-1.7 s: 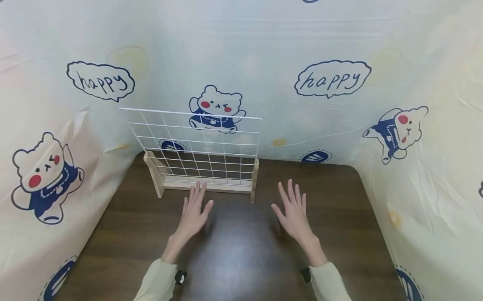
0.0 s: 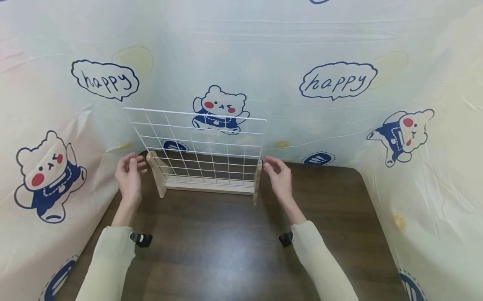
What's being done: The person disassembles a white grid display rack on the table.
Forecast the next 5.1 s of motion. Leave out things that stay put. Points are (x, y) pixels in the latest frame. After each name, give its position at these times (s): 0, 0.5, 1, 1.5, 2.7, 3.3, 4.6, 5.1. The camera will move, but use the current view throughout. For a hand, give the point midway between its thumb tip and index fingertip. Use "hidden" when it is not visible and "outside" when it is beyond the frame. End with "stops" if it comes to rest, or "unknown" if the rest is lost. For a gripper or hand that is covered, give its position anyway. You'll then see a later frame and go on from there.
white wire grid panel: (203, 153) (203, 153) (203, 152) (202, 153) (201, 151) (200, 147) (198, 135) (197, 131)
left hand: (126, 156) (126, 141) (133, 138) (133, 137) (129, 134) (128, 130) (120, 117) (117, 111)
right hand: (258, 162) (257, 151) (253, 150) (252, 150) (252, 147) (253, 142) (253, 130) (253, 125)

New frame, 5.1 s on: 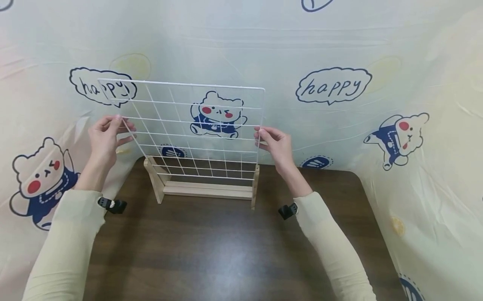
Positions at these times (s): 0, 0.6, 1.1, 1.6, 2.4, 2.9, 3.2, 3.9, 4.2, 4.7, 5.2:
white wire grid panel: (194, 136) (191, 127) (191, 120) (190, 114) (194, 114) (199, 120) (204, 126) (217, 140) (220, 148) (228, 154) (235, 161)
left hand: (114, 117) (107, 105) (103, 96) (99, 88) (105, 86) (114, 92) (123, 101) (142, 117) (148, 125) (157, 131) (164, 138)
right hand: (250, 129) (252, 119) (253, 112) (254, 104) (260, 105) (264, 110) (268, 115) (276, 126) (280, 132) (286, 138) (289, 144)

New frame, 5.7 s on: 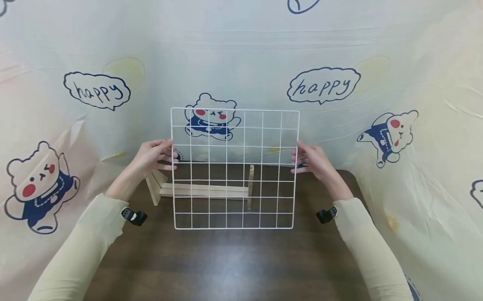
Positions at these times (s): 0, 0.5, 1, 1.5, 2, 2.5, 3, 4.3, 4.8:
white wire grid panel: (235, 165) (245, 170) (255, 173) (268, 178) (282, 182) (296, 187) (307, 191) (311, 203) (311, 204)
left hand: (166, 143) (179, 149) (192, 151) (205, 157) (221, 162) (234, 166) (247, 169) (253, 182) (254, 187)
right hand: (288, 148) (297, 153) (307, 158) (318, 163) (330, 167) (342, 174) (353, 177) (352, 190) (350, 194)

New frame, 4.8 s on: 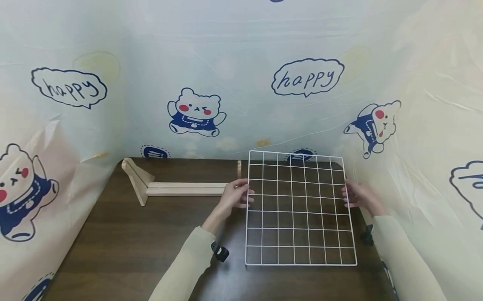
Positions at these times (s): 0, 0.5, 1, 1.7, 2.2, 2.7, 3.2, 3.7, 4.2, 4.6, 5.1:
white wire grid panel: (299, 198) (297, 205) (295, 207) (294, 210) (292, 214) (292, 216) (291, 216) (293, 216) (294, 214) stops
left hand: (242, 183) (239, 190) (238, 196) (238, 201) (237, 202) (233, 201) (231, 198) (233, 199) (238, 197) (240, 197) (242, 196)
right hand: (337, 187) (333, 189) (331, 191) (329, 199) (327, 202) (329, 193) (330, 192) stops

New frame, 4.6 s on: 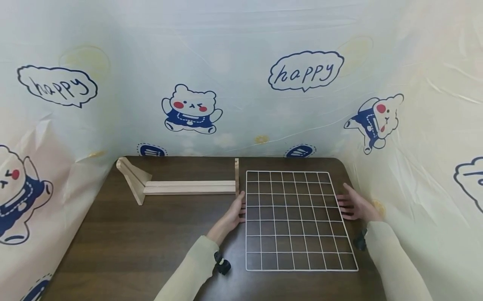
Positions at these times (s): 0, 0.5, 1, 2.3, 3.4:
left hand: (237, 196) (240, 195) (239, 195) (235, 195) (225, 197)

